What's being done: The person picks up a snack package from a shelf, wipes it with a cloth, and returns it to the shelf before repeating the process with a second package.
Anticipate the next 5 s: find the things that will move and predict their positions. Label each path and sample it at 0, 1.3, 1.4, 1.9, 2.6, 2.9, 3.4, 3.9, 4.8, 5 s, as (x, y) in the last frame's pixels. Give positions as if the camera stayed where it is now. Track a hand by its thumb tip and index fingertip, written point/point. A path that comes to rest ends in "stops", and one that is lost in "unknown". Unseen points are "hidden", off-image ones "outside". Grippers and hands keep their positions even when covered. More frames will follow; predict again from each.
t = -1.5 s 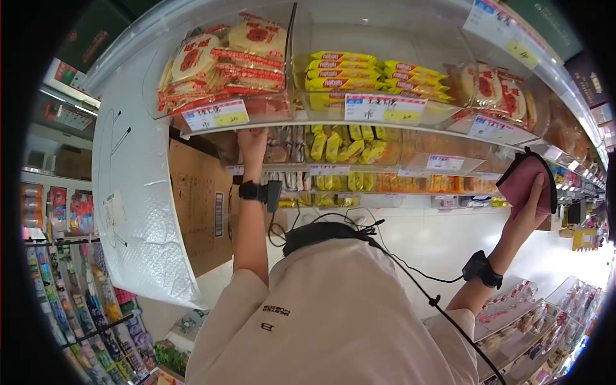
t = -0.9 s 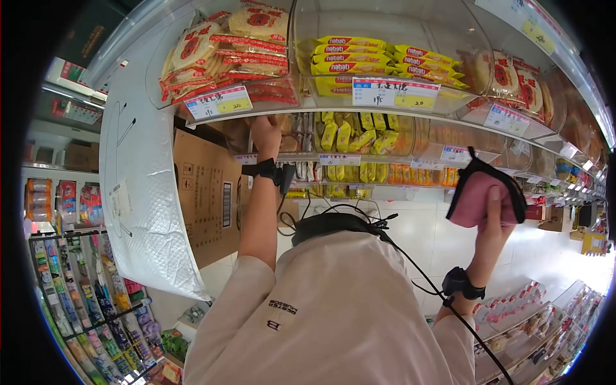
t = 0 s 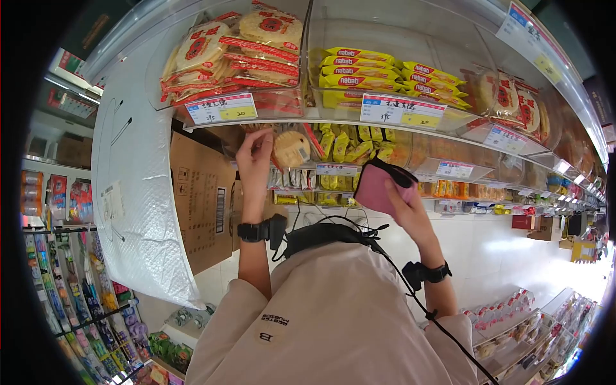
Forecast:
pink cloth with black edging: (383, 186) (371, 183) (369, 184) (398, 163) (350, 155) (344, 164) (346, 152) (364, 148) (361, 162) (354, 164)
round rice cracker pack with red edges: (292, 148) (349, 152) (346, 153) (343, 157) hidden hidden hidden (345, 159) stops
left hand: (269, 137)/(269, 131) (340, 151)/(351, 141) (335, 151)/(345, 140) (331, 151)/(341, 139) (315, 128)/(353, 130) (303, 130)/(345, 134) (308, 130)/(346, 132) (330, 130)/(355, 127) (331, 131)/(340, 125) (319, 133)/(348, 129)
right hand: (388, 183)/(385, 172) (372, 166)/(366, 168) (374, 166)/(368, 166) (391, 172)/(395, 151) (336, 185)/(338, 146) (327, 199)/(322, 164) (335, 181)/(334, 145) (350, 160)/(360, 125) (351, 172)/(357, 142) (340, 178)/(349, 139)

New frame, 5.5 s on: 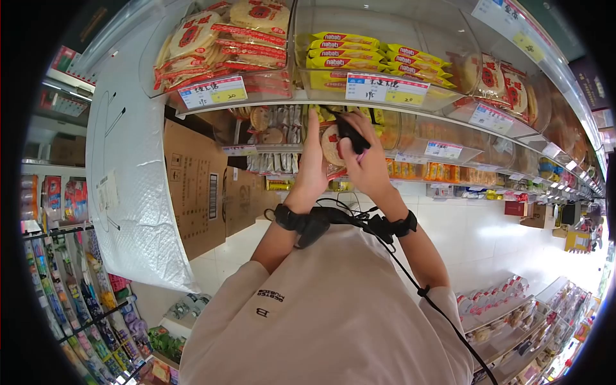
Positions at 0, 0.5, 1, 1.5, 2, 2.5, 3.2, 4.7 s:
pink cloth with black edging: (352, 133) (352, 130) (343, 137) (359, 152) (371, 142) (384, 135) (340, 137) (376, 157)
round rice cracker pack with red edges: (333, 145) (332, 143) (330, 154) (330, 139) (333, 138) (347, 149) hidden (347, 145)
left hand: (310, 110)/(343, 114) (310, 112)/(339, 114) (325, 117)/(338, 120) (321, 114)/(333, 119) (338, 122)/(345, 117) (349, 131)/(357, 126) (312, 109)/(334, 110) (328, 120)/(345, 126)
right hand: (340, 142)/(345, 117) (338, 141)/(344, 115) (334, 144)/(342, 112) (342, 148)/(339, 133) (366, 133)/(360, 131) (366, 132)/(371, 122) (323, 161)/(328, 123) (368, 142)/(360, 149)

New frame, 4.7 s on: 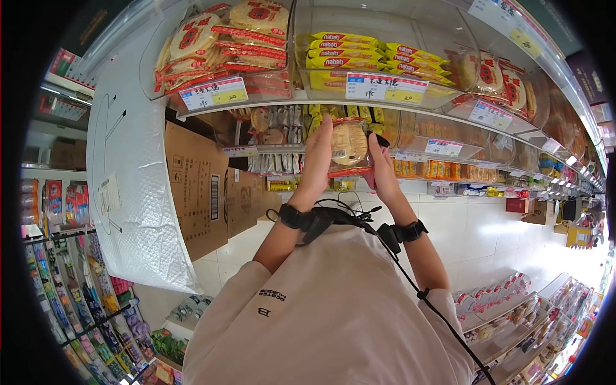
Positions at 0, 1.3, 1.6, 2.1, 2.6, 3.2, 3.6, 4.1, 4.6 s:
pink cloth with black edging: (376, 156) (527, 196) (543, 140) (533, 112) (538, 109) (545, 133) (460, 188) (409, 189) (368, 146)
round rice cracker pack with red edges: (347, 144) (514, 146) (531, 104) (511, 84) (519, 83) stops
left hand: (328, 119)/(345, 125) (317, 128)/(332, 124) (303, 140)/(315, 117) (296, 139)/(306, 126) (300, 137)/(311, 128) (276, 136)/(287, 128) (250, 123)/(248, 121) (261, 114)/(254, 114) (293, 131)/(297, 117)
right hand: (368, 140)/(361, 147) (510, 172)/(523, 167) (533, 126)/(547, 123) (514, 107)/(528, 102) (520, 96)/(532, 94) (543, 123)/(544, 122) (454, 192)/(455, 181) (404, 191)/(402, 183) (368, 144)/(363, 139)

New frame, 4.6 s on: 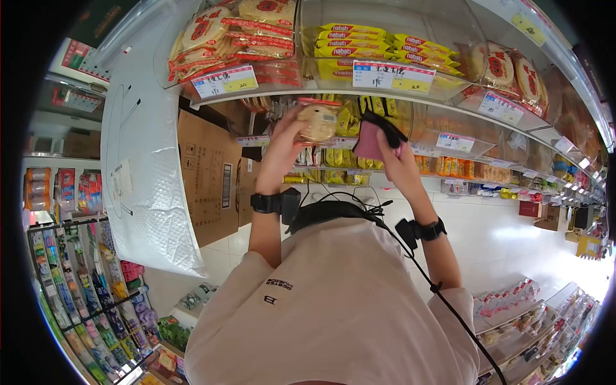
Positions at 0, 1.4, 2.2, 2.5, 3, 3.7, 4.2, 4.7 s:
pink cloth with black edging: (378, 137) (354, 124) (361, 121) (362, 127) (370, 128) (389, 154) (366, 133) (358, 130)
round rice cracker pack with red edges: (317, 123) hidden hidden hidden (342, 128) (363, 139) (348, 134) (345, 139)
left hand: (304, 121)/(309, 108) (316, 96)/(344, 95) (326, 98)/(356, 104) (330, 103)/(359, 107) (341, 106)/(356, 105) (355, 126)/(346, 118) (335, 104)/(362, 108) (336, 108)/(364, 117)
right hand: (378, 134)/(374, 130) (329, 150)/(334, 111) (330, 140)/(339, 102) (337, 147)/(349, 109) (347, 148)/(358, 111) (381, 141)/(377, 128) (353, 143)/(359, 109) (347, 136)/(352, 108)

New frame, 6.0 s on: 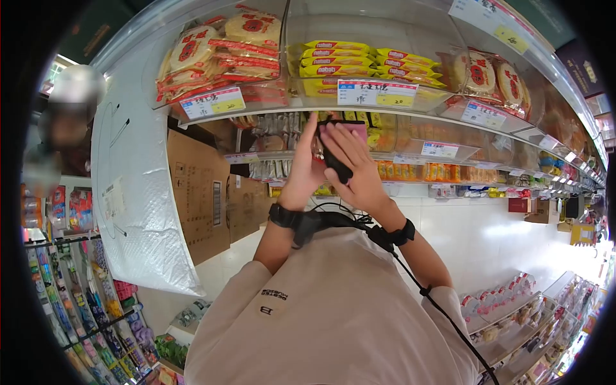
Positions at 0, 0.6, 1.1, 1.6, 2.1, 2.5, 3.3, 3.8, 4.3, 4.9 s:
pink cloth with black edging: (343, 146) (359, 160) (383, 159) (388, 160) (445, 189) (525, 157) (517, 116) (511, 130) (511, 133) (494, 165)
round rice cracker pack with red edges: (319, 146) (327, 146) (351, 155) (355, 145) (406, 162) (526, 103) (487, 67) (493, 74) stops
left hand: (312, 119)/(333, 116) (321, 127)/(331, 122) (352, 150)/(346, 137) (339, 151)/(337, 136) (328, 145)/(333, 147) (320, 137)/(329, 147) (247, 127)/(257, 128) (252, 118)/(247, 121) (246, 119)/(242, 123) (252, 122)/(256, 122)
right hand: (328, 170)/(327, 136) (357, 173)/(353, 146) (375, 147)/(369, 152) (386, 143)/(381, 144) (431, 177)/(433, 173) (540, 133)/(533, 133) (506, 85)/(514, 99) (507, 97)/(509, 109) (511, 104)/(510, 111) (504, 147)/(500, 140)

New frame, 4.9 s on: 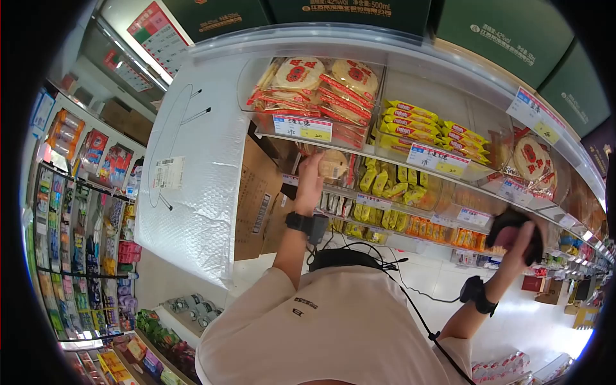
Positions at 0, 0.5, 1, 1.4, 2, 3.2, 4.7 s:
pink cloth with black edging: (515, 235) (403, 226) (407, 209) (394, 187) (387, 183) (421, 223) (410, 230)
round rice cracker pack with red edges: (332, 166) (361, 185) (365, 187) (372, 196) hidden (394, 204) (393, 205)
left hand: (320, 153)/(323, 153) (359, 173)/(367, 170) (354, 166)/(370, 169) (373, 173)/(386, 175) (374, 164)/(392, 171) (390, 185)/(393, 182) (391, 193)/(394, 194)
right hand: (525, 221)/(523, 215) (403, 211)/(409, 227) (415, 198)/(410, 209) (379, 197)/(389, 173) (379, 187)/(383, 168) (418, 203)/(415, 213) (413, 211)/(406, 216)

